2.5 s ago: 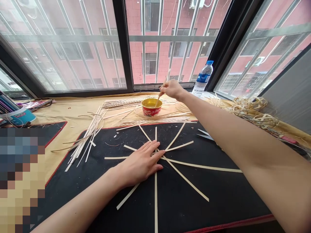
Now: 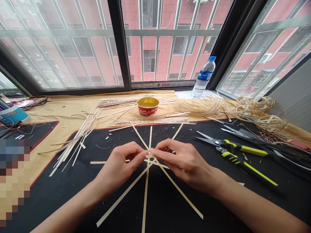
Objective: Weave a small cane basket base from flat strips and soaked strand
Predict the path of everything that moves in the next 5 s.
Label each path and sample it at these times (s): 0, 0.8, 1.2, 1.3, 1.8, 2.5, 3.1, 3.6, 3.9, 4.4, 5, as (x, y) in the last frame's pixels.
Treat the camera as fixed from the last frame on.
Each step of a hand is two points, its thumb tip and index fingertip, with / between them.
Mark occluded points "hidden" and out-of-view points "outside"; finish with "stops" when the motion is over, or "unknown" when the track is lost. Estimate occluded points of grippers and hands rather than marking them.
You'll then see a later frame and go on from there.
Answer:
thin flexible cane strand: (149, 152) (152, 135) (153, 136) (153, 136) (154, 149) (152, 152) (152, 147) (152, 149) stops
left hand: (150, 152)/(145, 163) (145, 157)/(153, 158) (145, 157)/(154, 158) (145, 157)/(153, 160) (145, 167)/(152, 168) (146, 161)/(149, 156) (145, 162)/(150, 166) (146, 166)/(151, 168) (147, 167)/(151, 157) (148, 165)/(150, 166) (147, 164)/(152, 160)
right hand: (163, 157)/(148, 154) (160, 159)/(154, 157) (163, 158)/(155, 159) (163, 158)/(155, 160) (163, 166)/(156, 173) (159, 163)/(150, 151) (158, 163)/(157, 168) stops

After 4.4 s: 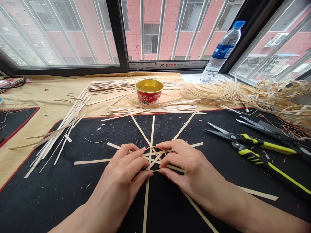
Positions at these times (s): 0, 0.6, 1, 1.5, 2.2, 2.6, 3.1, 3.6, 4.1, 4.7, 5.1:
left hand: (149, 167)/(151, 168) (147, 166)/(154, 161) (146, 169)/(149, 151) (147, 167)/(151, 168) (145, 165)/(149, 173) (146, 165)/(149, 172) (147, 166)/(156, 173) (147, 166)/(153, 174) (152, 172)/(153, 153) (148, 167)/(155, 172) (149, 166)/(153, 173)

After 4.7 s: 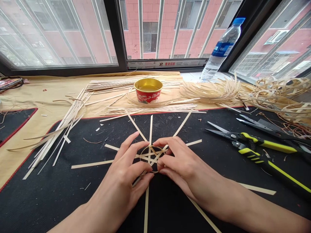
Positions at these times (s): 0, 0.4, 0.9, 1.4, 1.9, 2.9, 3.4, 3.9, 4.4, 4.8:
thin flexible cane strand: (152, 146) (151, 146) (152, 146) (152, 146) (152, 147) (150, 146) (155, 144) (153, 140) (143, 127) (148, 133)
left hand: (147, 167)/(154, 173) (148, 167)/(153, 174) (148, 168)/(151, 176) (149, 169)/(152, 176) (149, 172)/(156, 174) (147, 166)/(152, 175) (151, 169)/(156, 172) (147, 162)/(149, 170) (140, 153)/(142, 157) (143, 159)/(145, 165)
right hand: (162, 165)/(158, 173) (163, 165)/(161, 174) (169, 162)/(162, 163) (164, 170)/(161, 177) (163, 170)/(161, 179) (162, 170)/(158, 174) (165, 170)/(163, 174) (167, 157)/(165, 155) (196, 130)/(191, 131) (195, 129)/(196, 133)

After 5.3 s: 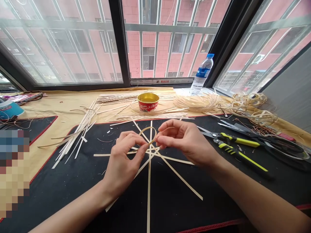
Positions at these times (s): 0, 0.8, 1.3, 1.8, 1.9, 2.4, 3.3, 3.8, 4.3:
thin flexible cane strand: (148, 127) (146, 120) (147, 120) (148, 121) (148, 122) (147, 123) (148, 120) (150, 119) (154, 121)
left hand: (146, 143)/(147, 148) (146, 145)/(149, 148) (148, 145)/(151, 148) (148, 146)/(152, 149) (148, 147)/(152, 149) (149, 147)/(153, 151) (148, 145)/(151, 146) (144, 146)/(150, 146) (146, 145)/(154, 145)
right hand: (155, 140)/(157, 134) (155, 141)/(153, 139) (153, 144)/(151, 142) (151, 148)/(151, 144) (151, 148)/(151, 144) (150, 148)/(150, 147) (151, 148)/(152, 142) (150, 148)/(149, 142) (151, 150)/(154, 146)

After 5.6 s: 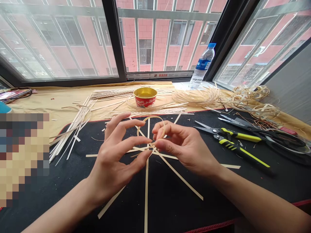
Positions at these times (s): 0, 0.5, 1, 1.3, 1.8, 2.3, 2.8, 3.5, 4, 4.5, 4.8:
thin flexible cane strand: (154, 116) (149, 116) (146, 118) (147, 119) (148, 124) (144, 118) (142, 115) (147, 117) stops
left hand: (147, 147)/(152, 146) (137, 140)/(147, 139) (140, 143)/(147, 139) (142, 144)/(147, 138) (145, 143)/(145, 142) (145, 142)/(143, 138) (143, 144)/(144, 144) (145, 147)/(146, 145) (146, 145)/(146, 144) (145, 146)/(149, 146) (144, 146)/(150, 146)
right hand: (150, 144)/(157, 147) (188, 123)/(185, 122) (179, 123)/(177, 125) (182, 121)/(180, 123) (181, 120)/(181, 122) (160, 141)/(156, 129) (149, 144)/(152, 141) (146, 152)/(149, 144) (147, 150)/(150, 144) (147, 155)/(151, 135) (147, 154)/(149, 144)

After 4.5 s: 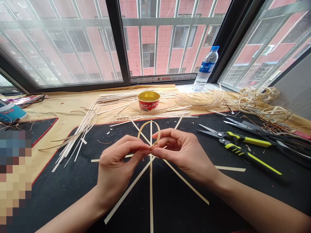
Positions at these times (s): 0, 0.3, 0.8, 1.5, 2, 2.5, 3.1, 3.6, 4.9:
thin flexible cane strand: (150, 121) (150, 121) (151, 119) (153, 125) (155, 128) (152, 127) (150, 121) (151, 121) (150, 126)
left hand: (149, 150)/(153, 150) (148, 150)/(154, 150) (147, 151)/(155, 148) (149, 153)/(155, 155) (152, 155)/(154, 156) (151, 155)/(154, 157) (149, 150)/(151, 147) (147, 150)/(154, 149) (150, 154)/(155, 158)
right hand: (151, 159)/(154, 139) (151, 158)/(152, 148) (150, 156)/(151, 148) (151, 157)/(153, 150) (153, 159)/(156, 153) (149, 156)/(154, 155) (151, 152)/(154, 147) (152, 148)/(159, 125) (154, 154)/(158, 138)

